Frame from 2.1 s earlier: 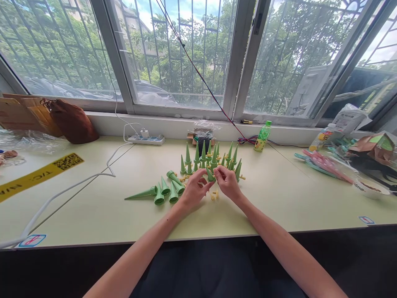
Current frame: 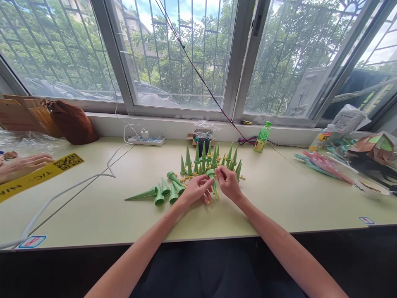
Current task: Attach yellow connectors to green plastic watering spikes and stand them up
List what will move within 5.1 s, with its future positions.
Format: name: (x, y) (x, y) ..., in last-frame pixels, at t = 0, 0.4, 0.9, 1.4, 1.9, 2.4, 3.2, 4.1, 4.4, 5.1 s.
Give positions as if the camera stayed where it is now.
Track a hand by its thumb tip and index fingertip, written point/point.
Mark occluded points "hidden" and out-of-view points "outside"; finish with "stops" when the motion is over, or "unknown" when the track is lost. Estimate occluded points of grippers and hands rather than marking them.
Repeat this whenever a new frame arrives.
left hand: (217, 181)/(210, 186) (217, 182)/(209, 187) (216, 183)/(209, 186) (214, 179)/(211, 180) (207, 171)/(213, 189) (210, 173)/(213, 187) (212, 178)/(214, 179) (210, 174)/(212, 193) (213, 177)/(210, 188) (214, 180)/(210, 177)

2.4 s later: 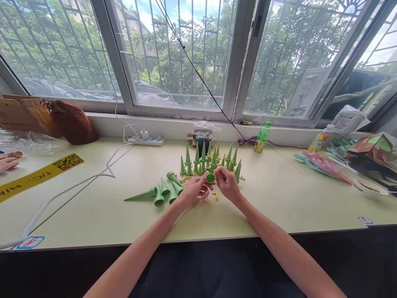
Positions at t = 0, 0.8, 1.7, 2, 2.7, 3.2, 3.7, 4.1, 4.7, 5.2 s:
left hand: (209, 173)/(212, 187) (212, 179)/(213, 179) (210, 174)/(212, 193) (212, 177)/(210, 188) (214, 181)/(210, 177) (214, 179)/(208, 174) (206, 170)/(214, 187) (205, 170)/(215, 190) (215, 181)/(212, 180) (202, 168)/(208, 178)

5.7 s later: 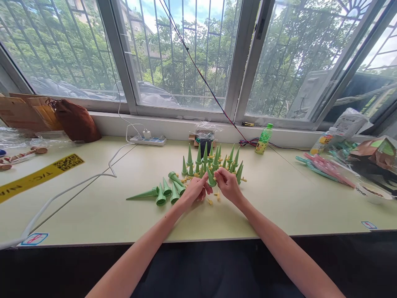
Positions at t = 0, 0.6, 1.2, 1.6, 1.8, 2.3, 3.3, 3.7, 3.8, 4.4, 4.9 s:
left hand: (210, 173)/(211, 193) (211, 175)/(206, 190) (216, 181)/(210, 177) (217, 184)/(214, 178) (215, 177)/(210, 173) (206, 169)/(216, 191) (210, 172)/(217, 187) (216, 180)/(212, 181) (217, 181)/(212, 178) (216, 181)/(214, 175) (213, 174)/(217, 193)

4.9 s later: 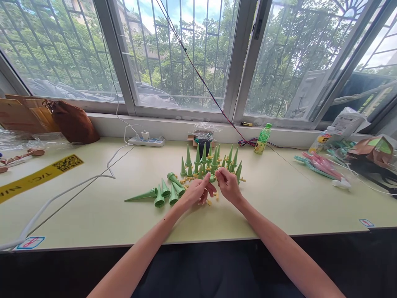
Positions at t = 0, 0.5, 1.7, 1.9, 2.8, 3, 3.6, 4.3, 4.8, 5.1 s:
left hand: (211, 175)/(216, 194) (216, 182)/(211, 188) (215, 181)/(208, 182) (212, 176)/(209, 185) (211, 176)/(212, 186) (213, 178)/(208, 185) (211, 176)/(212, 178) (211, 175)/(212, 192) (216, 182)/(209, 184) (215, 182)/(211, 179)

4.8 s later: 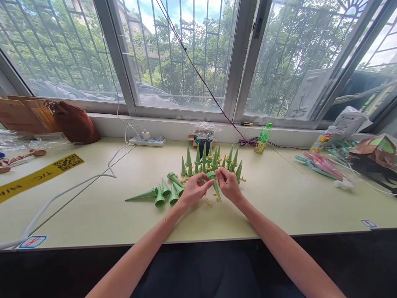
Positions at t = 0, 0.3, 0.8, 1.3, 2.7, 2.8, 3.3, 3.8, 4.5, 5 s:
left hand: (216, 182)/(209, 184) (215, 182)/(211, 179) (215, 179)/(210, 175) (207, 171)/(213, 189) (213, 181)/(214, 174) (214, 179)/(212, 174) (212, 174)/(212, 192) (213, 177)/(210, 189) (213, 181)/(214, 178) (211, 175)/(210, 188)

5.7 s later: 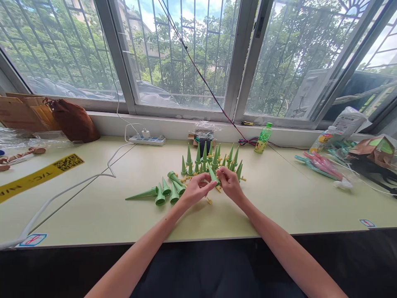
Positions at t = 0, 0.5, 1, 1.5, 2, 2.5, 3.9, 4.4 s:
green plastic watering spike: (213, 176) (213, 177) (208, 174) (208, 174) (209, 175) (211, 174) (206, 173) (206, 170)
left hand: (217, 182)/(212, 185) (215, 185)/(216, 178) (211, 174)/(210, 179) (210, 174)/(210, 177) (211, 175)/(208, 184) (212, 176)/(211, 186) (210, 175)/(209, 179) (209, 174)/(206, 175)
right hand: (218, 171)/(220, 179) (217, 170)/(220, 179) (211, 175)/(214, 178) (209, 177)/(215, 179) (210, 179)/(215, 182) (209, 181)/(213, 184) (210, 177)/(210, 180) (218, 170)/(218, 176)

